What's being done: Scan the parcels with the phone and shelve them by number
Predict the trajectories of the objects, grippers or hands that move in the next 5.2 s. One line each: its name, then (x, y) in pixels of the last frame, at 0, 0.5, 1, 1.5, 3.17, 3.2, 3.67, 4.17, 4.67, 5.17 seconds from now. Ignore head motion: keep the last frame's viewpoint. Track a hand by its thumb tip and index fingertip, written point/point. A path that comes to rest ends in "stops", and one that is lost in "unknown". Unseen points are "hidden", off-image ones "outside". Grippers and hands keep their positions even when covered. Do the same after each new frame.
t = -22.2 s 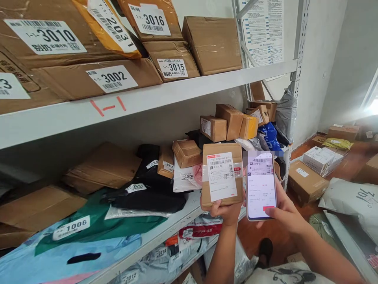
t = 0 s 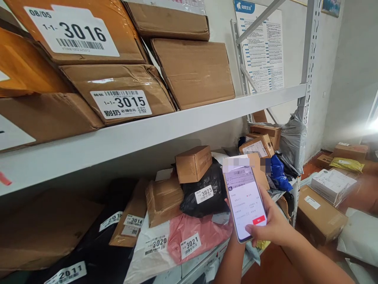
smartphone: (245, 203) (249, 205) (269, 204) (292, 216) hidden hidden hidden hidden (350, 259) (336, 255)
brown cardboard box with white shipping label: hidden hidden (241, 175) (245, 173) (259, 170) (259, 171) (259, 180) (260, 180) (235, 163) (241, 168)
right hand: (243, 233)/(243, 185) (258, 239)/(248, 184) (275, 237)/(271, 180) (301, 255)/(294, 191) unknown

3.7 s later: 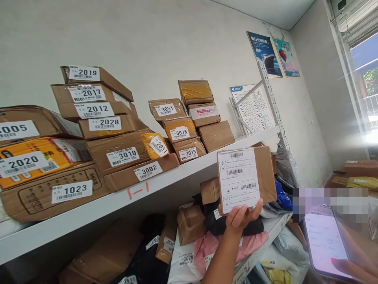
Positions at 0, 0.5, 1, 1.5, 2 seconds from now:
smartphone: hidden hidden (325, 236) (314, 234) (314, 244)
left hand: (252, 197)/(262, 200) (252, 202)/(262, 204) (244, 196)/(244, 183) (271, 209)/(264, 195) (304, 241)/(304, 229)

